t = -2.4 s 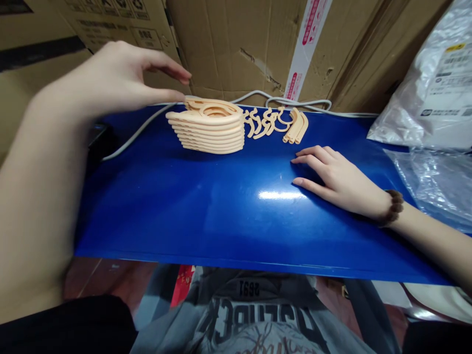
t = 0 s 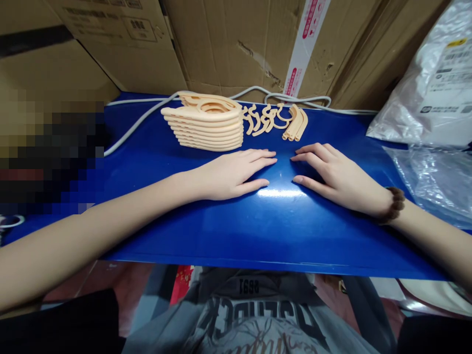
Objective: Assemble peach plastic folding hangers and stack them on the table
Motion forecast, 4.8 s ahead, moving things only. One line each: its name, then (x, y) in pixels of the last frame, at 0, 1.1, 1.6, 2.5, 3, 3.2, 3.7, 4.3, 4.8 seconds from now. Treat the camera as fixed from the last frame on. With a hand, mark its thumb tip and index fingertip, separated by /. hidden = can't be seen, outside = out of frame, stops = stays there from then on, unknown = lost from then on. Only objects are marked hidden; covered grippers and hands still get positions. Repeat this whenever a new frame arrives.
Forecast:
peach plastic hanger hook: (263, 121) (263, 121) (263, 121) (273, 147) (269, 154) (269, 153) (268, 152) (265, 150) (258, 148)
peach plastic hanger hook: (271, 120) (271, 120) (270, 120) (282, 154) (273, 161) (276, 156) (272, 158) (268, 155) (261, 152)
left hand: (269, 184)/(277, 161) (268, 182)/(275, 160) (268, 181)/(272, 158) (262, 173)/(262, 154) (257, 165)/(256, 163) (257, 166)/(258, 163) (258, 166)/(261, 163) (265, 168)/(261, 167) (261, 164)/(251, 164)
right hand: (294, 180)/(290, 162) (272, 152)/(270, 138) (275, 146)/(266, 144) (274, 194)/(275, 188) (273, 198)/(264, 189) (273, 193)/(265, 183) (275, 197)/(265, 190) (275, 192)/(268, 187) (275, 185)/(269, 179)

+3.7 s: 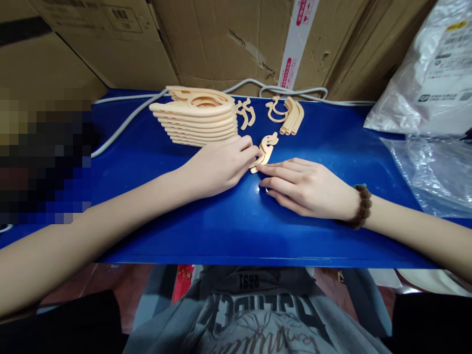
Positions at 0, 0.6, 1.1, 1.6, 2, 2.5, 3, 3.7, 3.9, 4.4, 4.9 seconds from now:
peach plastic hanger hook: (263, 147) (260, 144) (253, 143) (253, 141) (255, 139) (255, 139) (256, 142) (256, 136) stops
peach plastic hanger hook: (267, 152) (263, 149) (256, 147) (255, 146) (257, 143) (257, 142) (256, 146) (259, 140) stops
peach plastic hanger hook: (271, 116) (271, 116) (271, 116) (271, 116) (265, 110) (260, 106) (264, 127) (276, 169) stops
peach plastic hanger hook: (276, 109) (276, 109) (276, 109) (276, 109) (276, 109) (276, 109) (276, 109) (276, 109) (276, 109) (260, 109) (260, 116)
left hand: (254, 161)/(257, 159) (261, 163)/(257, 162) (256, 160)/(247, 160) (255, 161)/(248, 157) (253, 160)/(254, 153) (253, 160)/(256, 150) (253, 148)/(256, 135) (263, 162)/(260, 162) (264, 165)/(263, 165) (266, 168)/(262, 164) (265, 169)/(263, 164)
right hand: (271, 192)/(262, 185) (271, 188)/(264, 182) (271, 181)/(265, 174) (273, 116)/(279, 117) (268, 113)/(269, 111) (261, 117)/(270, 108) (280, 137)/(281, 139) (285, 145)/(285, 153) (290, 116)/(289, 122) (262, 117)/(254, 118) (272, 108)/(284, 106)

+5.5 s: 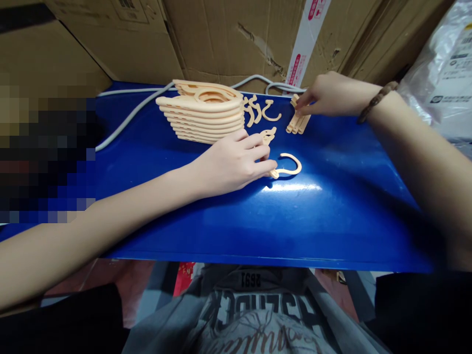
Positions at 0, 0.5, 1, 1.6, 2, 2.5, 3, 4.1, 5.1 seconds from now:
peach plastic hanger hook: (290, 171) (290, 171) (290, 171) (291, 171) (294, 153) (328, 114) (322, 127) (287, 186) (295, 162)
curved peach hanger arm: (305, 121) (305, 121) (304, 126) (306, 116) (306, 116) (306, 116) (307, 115) (294, 158) (301, 159)
curved peach hanger arm: (300, 120) (300, 120) (298, 125) (301, 116) (301, 116) (301, 116) (301, 116) (287, 158) (279, 161)
left hand: (273, 169)/(268, 164) (274, 171)/(269, 164) (274, 170)/(269, 164) (276, 168)/(271, 163) (270, 159)/(277, 148) (269, 159)/(278, 143) (269, 160)/(271, 151) (269, 163)/(281, 155) (272, 174)/(276, 166)
right hand: (287, 114)/(297, 110) (282, 114)/(289, 112) (279, 116)/(293, 116) (299, 120)/(303, 129) (284, 155)/(280, 183) (313, 120)/(310, 134) (318, 116)/(314, 134) (291, 192)/(294, 195) (298, 168)/(304, 182)

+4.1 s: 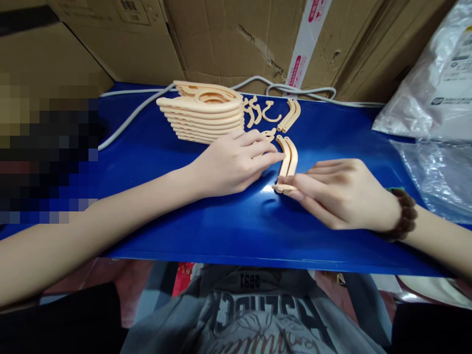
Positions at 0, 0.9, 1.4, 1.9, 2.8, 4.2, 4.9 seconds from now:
peach plastic hanger hook: (286, 187) (294, 163) (295, 145) (298, 143) (303, 139) (303, 141) (306, 137)
curved peach hanger arm: (293, 159) (299, 160) (308, 165) (305, 165) (299, 164) stops
curved peach hanger arm: (285, 159) (278, 162) (273, 162) (269, 157) (269, 175) (246, 158) (247, 158)
left hand: (268, 164)/(280, 156) (271, 175)/(276, 167) (270, 168)/(259, 166) (266, 170)/(272, 167) (271, 178)/(263, 171) (267, 162)/(262, 153) (262, 160)/(275, 142)
right hand: (289, 193)/(293, 197) (297, 169)/(303, 183) (303, 146)/(311, 169) unknown

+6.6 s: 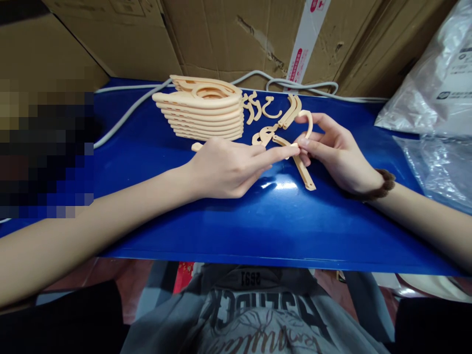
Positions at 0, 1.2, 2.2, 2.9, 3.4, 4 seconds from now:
left hand: (263, 166)/(291, 150) (271, 166)/(289, 146) (273, 166)/(288, 146) (274, 164)/(292, 147) (272, 166)/(292, 150) (274, 169)/(294, 152)
right hand: (295, 142)/(296, 121) (291, 152)/(289, 129) (300, 141)/(301, 128) (299, 141)/(302, 129) (299, 145)/(308, 137) (296, 148)/(303, 135)

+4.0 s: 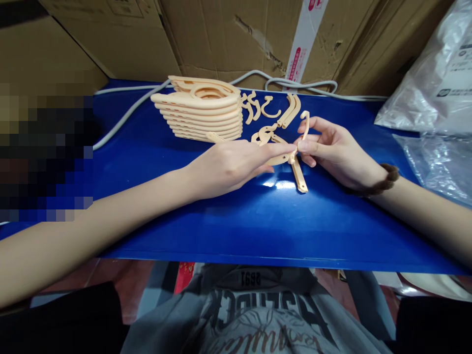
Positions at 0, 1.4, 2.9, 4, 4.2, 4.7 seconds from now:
left hand: (273, 169)/(292, 151) (274, 169)/(289, 154) (270, 169)/(284, 159) (270, 169)/(289, 160) (271, 172)/(285, 163) (273, 172)/(282, 161)
right hand: (295, 147)/(301, 134) (297, 148)/(298, 129) (291, 149)/(297, 134) (293, 149)/(288, 132) stops

